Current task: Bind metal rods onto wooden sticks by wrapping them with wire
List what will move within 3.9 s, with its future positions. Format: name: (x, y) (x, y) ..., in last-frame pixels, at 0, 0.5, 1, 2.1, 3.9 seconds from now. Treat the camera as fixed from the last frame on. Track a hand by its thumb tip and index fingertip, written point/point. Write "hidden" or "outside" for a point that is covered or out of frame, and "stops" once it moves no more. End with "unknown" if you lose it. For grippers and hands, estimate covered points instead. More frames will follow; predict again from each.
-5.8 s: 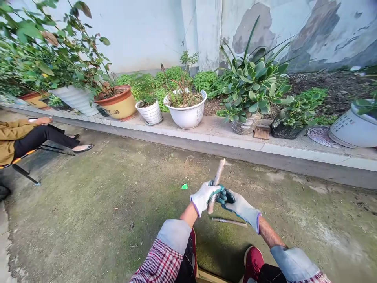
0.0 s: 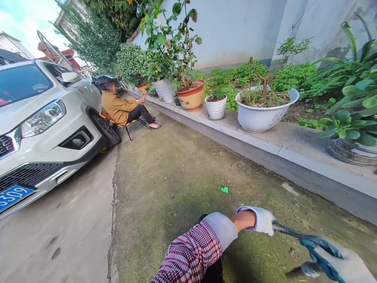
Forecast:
thick pale wooden stick wrapped with wire: (290, 231) (283, 207) (288, 244) (281, 199) (273, 199)
thin wooden stick wound with wire: hidden hidden hidden (308, 254) outside
left hand: (276, 239)/(272, 233) (283, 223)/(285, 222) (280, 247)/(275, 240) (291, 207)/(285, 206) (285, 203)/(278, 201)

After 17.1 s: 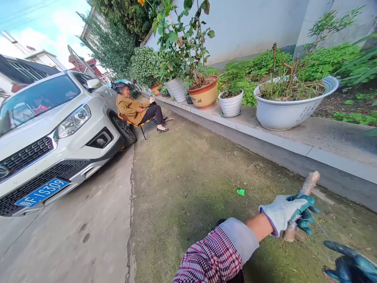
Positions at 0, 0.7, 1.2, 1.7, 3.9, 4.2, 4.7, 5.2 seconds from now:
thick pale wooden stick wrapped with wire: (301, 204) (263, 185) (249, 172) (275, 185) hidden (318, 232) (331, 234) outside
left hand: (313, 206)/(315, 210) (261, 170)/(266, 180) (245, 163)/(252, 171) (282, 179)/(282, 186) unknown

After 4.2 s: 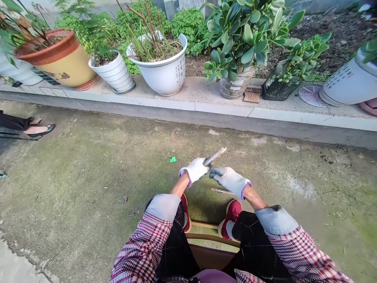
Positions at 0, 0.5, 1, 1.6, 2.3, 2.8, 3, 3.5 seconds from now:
thick pale wooden stick wrapped with wire: (209, 160) (212, 158) (223, 183) (214, 180) (208, 177) (212, 154) (217, 158) (213, 151)
thin wooden stick wound with wire: (223, 191) (237, 185) (223, 190) (221, 189) (217, 186) (213, 184) (212, 184) (208, 181)
left hand: (211, 169)/(211, 169) (214, 168)/(215, 166) (218, 185)/(217, 183) (214, 180)/(210, 179) (208, 186)/(207, 180) (215, 164)/(214, 163) (213, 165)/(213, 165) (213, 160)/(213, 160)
right hand: (215, 175)/(213, 179) (228, 166)/(222, 167) (235, 165)/(230, 166) (222, 173)/(219, 176) (213, 194)/(217, 197) (216, 162)/(214, 164) (213, 160)/(212, 164) (216, 157)/(216, 161)

